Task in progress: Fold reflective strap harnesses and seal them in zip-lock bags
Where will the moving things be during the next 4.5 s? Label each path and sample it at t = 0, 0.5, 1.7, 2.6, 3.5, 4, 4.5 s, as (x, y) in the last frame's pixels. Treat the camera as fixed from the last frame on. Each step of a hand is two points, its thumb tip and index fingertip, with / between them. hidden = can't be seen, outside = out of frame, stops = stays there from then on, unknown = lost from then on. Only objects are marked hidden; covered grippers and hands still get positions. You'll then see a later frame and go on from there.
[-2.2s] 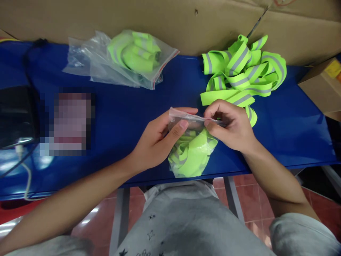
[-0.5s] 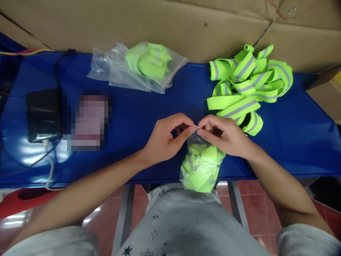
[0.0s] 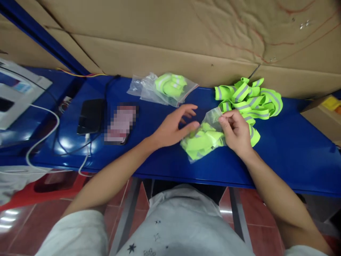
zip-lock bag with green harness inside: (204, 138) (200, 116) (173, 79) (171, 75) stops
empty clear zip-lock bag: hidden hidden (117, 57) (204, 116) (207, 117) (213, 121) (216, 112)
left hand: (195, 122)/(194, 109) (179, 106)/(179, 101) (157, 97)/(164, 78) (192, 119)/(190, 113) (187, 110)/(191, 108) (190, 114)/(187, 119) (202, 131)/(194, 135)
right hand: (218, 119)/(220, 122) (220, 118)/(216, 114) (179, 78)/(184, 71) (234, 109)/(234, 107) (238, 106)/(234, 115) (242, 104)/(237, 109) unknown

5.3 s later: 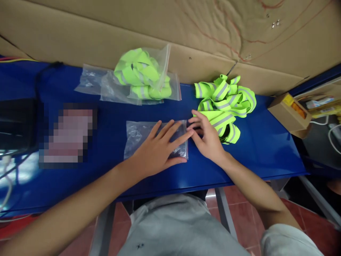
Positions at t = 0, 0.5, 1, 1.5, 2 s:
empty clear zip-lock bag: (156, 140) (131, 132) (145, 139) stops
neon green reflective strap harness: (223, 124) (223, 124) (223, 158) (214, 149) (204, 145)
left hand: (185, 158)/(190, 132) (173, 138)/(184, 131) (201, 163)/(217, 136) (206, 140)/(199, 130) (191, 126)/(189, 123)
right hand: (190, 129)/(190, 114) (219, 143)/(234, 121) (232, 163)/(227, 148) (216, 165)/(227, 142) (243, 150)/(239, 146)

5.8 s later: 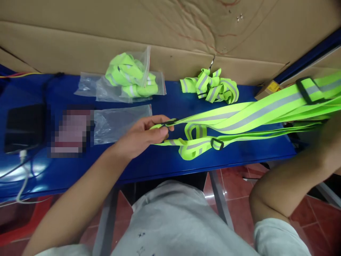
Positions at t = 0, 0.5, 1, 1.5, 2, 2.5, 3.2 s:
neon green reflective strap harness: (234, 124) (237, 127) (215, 131) (218, 127) (220, 130) (217, 142) (214, 149)
left hand: (173, 132)/(168, 134) (183, 132)/(181, 127) (177, 128)/(184, 122) (177, 124)/(198, 115) (168, 120)/(174, 113) (194, 161)/(204, 140) (208, 136)/(208, 131)

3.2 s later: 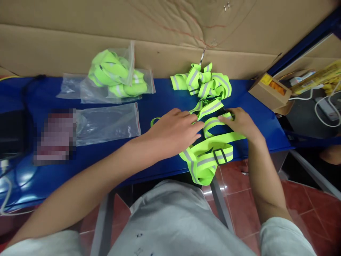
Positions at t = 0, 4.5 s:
neon green reflective strap harness: (208, 146) (164, 151)
left hand: (199, 134)/(200, 128) (128, 114)/(127, 99)
right hand: (219, 117)/(223, 112) (210, 144)/(209, 120)

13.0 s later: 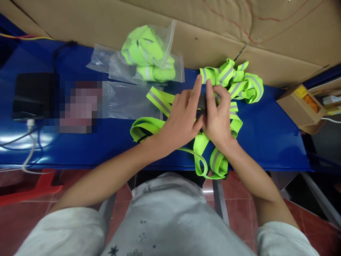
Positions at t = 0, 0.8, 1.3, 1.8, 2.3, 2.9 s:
neon green reflective strap harness: (198, 135) (202, 131) (202, 134) (200, 137) (199, 125) (198, 122)
left hand: (199, 115)/(207, 80) (206, 126)/(207, 76) (207, 117)/(212, 101) (210, 131)/(215, 110) (208, 115)/(211, 110) (214, 125)/(213, 107)
right hand: (206, 106)/(206, 78) (214, 118)/(206, 112) (228, 112)/(214, 103) (218, 111)/(214, 107) (221, 108)/(212, 106) (212, 107)/(198, 106)

